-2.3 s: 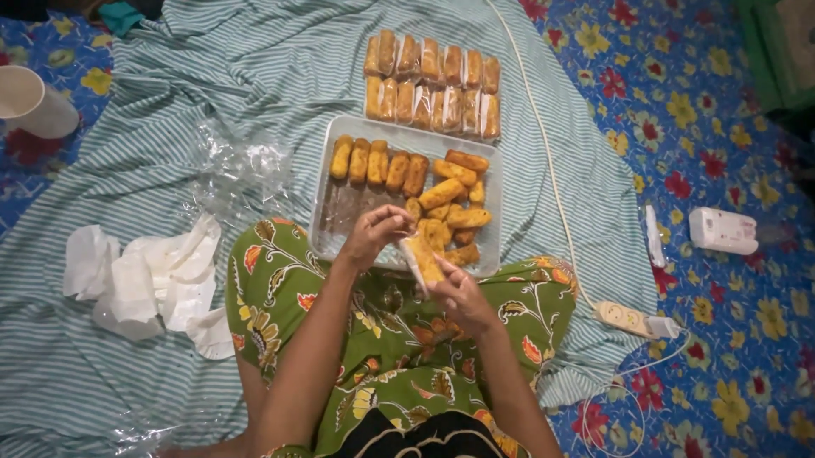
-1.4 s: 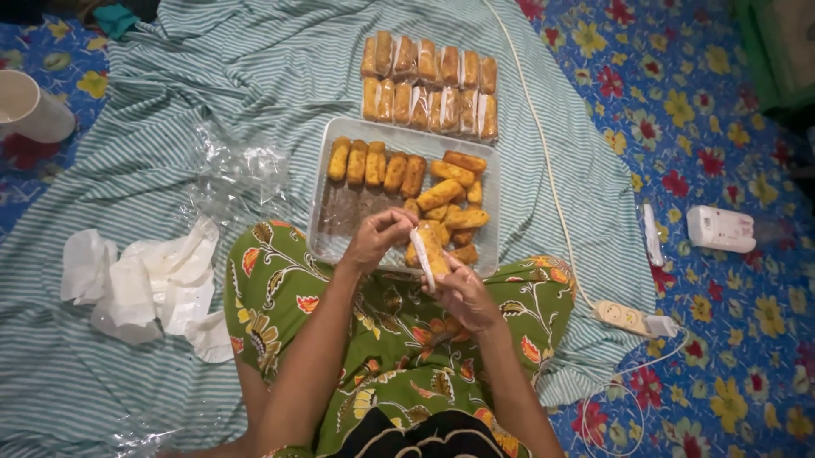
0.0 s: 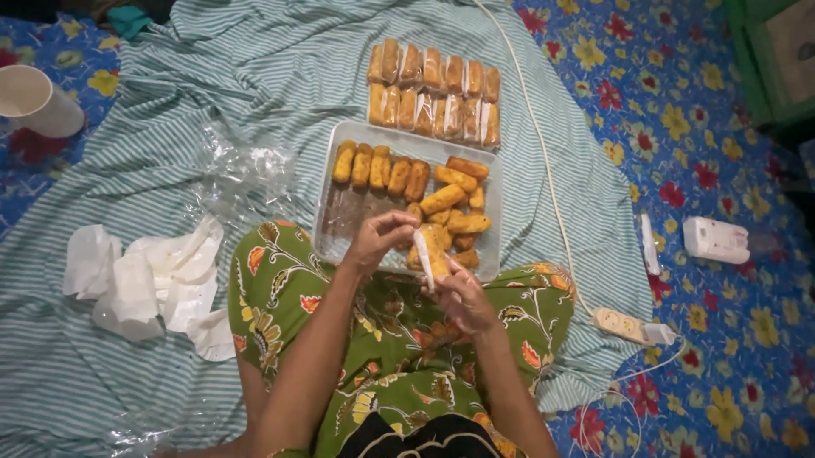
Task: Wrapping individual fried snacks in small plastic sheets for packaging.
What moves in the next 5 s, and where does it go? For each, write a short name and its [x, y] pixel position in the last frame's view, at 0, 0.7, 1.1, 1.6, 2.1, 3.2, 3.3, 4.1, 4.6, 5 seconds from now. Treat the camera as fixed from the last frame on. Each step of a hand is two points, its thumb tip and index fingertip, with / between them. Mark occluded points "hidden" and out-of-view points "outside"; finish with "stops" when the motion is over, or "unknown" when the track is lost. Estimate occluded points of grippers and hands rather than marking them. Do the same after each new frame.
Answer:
left hand: [414, 230]/[416, 222] [410, 215]/[410, 220] [425, 234]/[426, 224] [412, 226]/[413, 230] [418, 230]/[419, 225] [433, 237]/[430, 236] [431, 235]/[428, 236] [420, 234]/[419, 237] [426, 243]/[427, 235] [419, 225]/[418, 230]
right hand: [439, 280]/[433, 256] [439, 279]/[433, 259] [443, 275]/[437, 250] [439, 284]/[433, 257] [434, 285]/[445, 245] [439, 256]/[441, 240] [438, 259]/[441, 243] [437, 280]/[437, 263] stops

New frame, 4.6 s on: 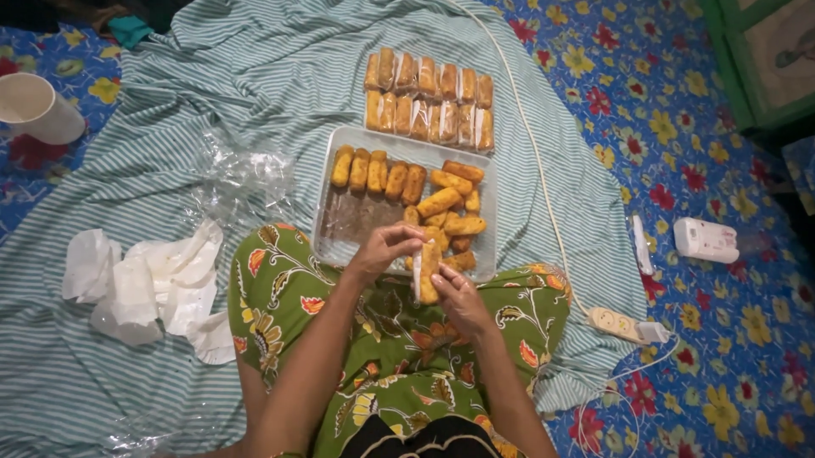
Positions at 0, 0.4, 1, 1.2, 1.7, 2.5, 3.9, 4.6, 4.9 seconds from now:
left hand: [423, 244]/[423, 237] [416, 227]/[414, 233] [423, 236]/[421, 234] [419, 230]/[415, 231] [423, 241]/[422, 237] [423, 243]/[422, 236] [415, 226]/[419, 231] [412, 228]/[410, 229] [421, 240]/[420, 228]

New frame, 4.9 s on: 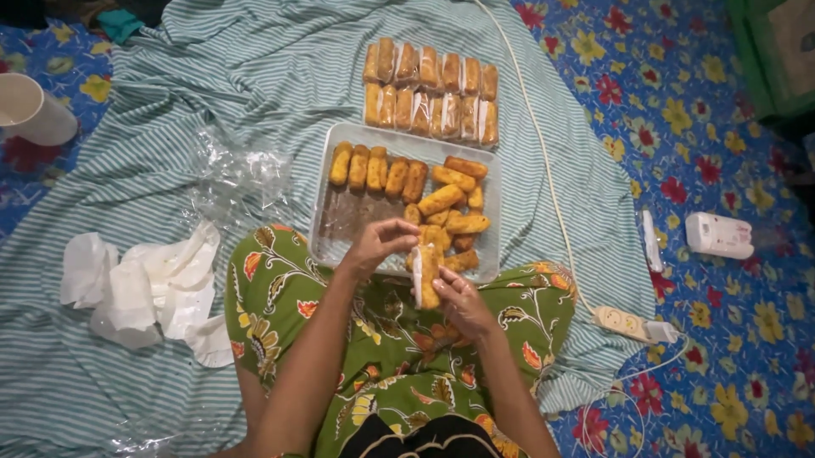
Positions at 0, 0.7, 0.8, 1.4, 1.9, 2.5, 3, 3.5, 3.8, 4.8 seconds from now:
fried snack in clear plastic wrapper: [425, 276] [431, 274] [432, 273] [430, 274] [446, 246] [439, 237] [430, 244] [434, 247] [434, 251] [431, 260]
left hand: [418, 244]/[418, 231] [417, 231]/[416, 231] [417, 230]/[417, 229] [422, 242]/[419, 240] [408, 225]/[407, 234] [426, 244]/[422, 230] [423, 228]/[418, 223] [425, 233]/[419, 221] [439, 268]/[421, 213] [424, 237]/[422, 223]
right hand: [435, 286]/[431, 268] [442, 283]/[435, 265] [443, 282]/[435, 265] [439, 285]/[434, 267] [460, 263]/[461, 242] [444, 249]/[446, 228] [430, 262]/[436, 232] [424, 280]/[443, 238] [425, 284]/[440, 242] [417, 290]/[432, 249]

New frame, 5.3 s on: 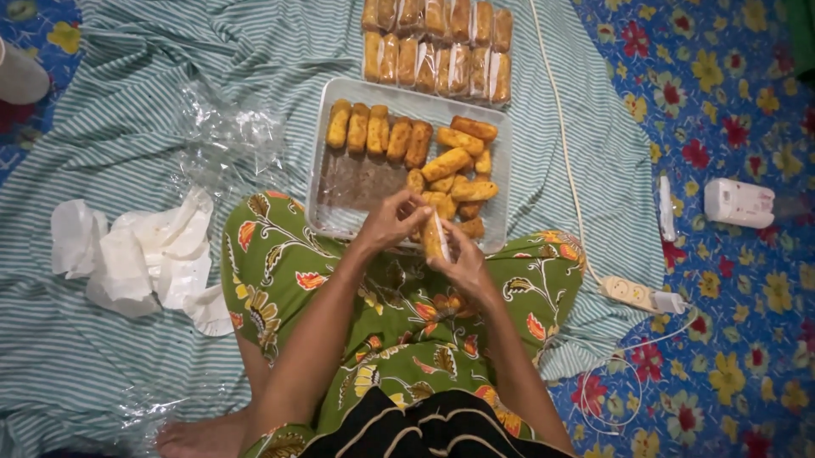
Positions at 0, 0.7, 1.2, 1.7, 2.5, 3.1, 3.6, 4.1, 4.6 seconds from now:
left hand: [429, 212]/[425, 205] [422, 220]/[430, 211] [423, 223]/[431, 214] [427, 217]/[424, 193] [429, 211]/[421, 190] [427, 216]/[427, 203] [409, 199]/[410, 201] [423, 215]/[421, 209] [426, 212]/[426, 201]

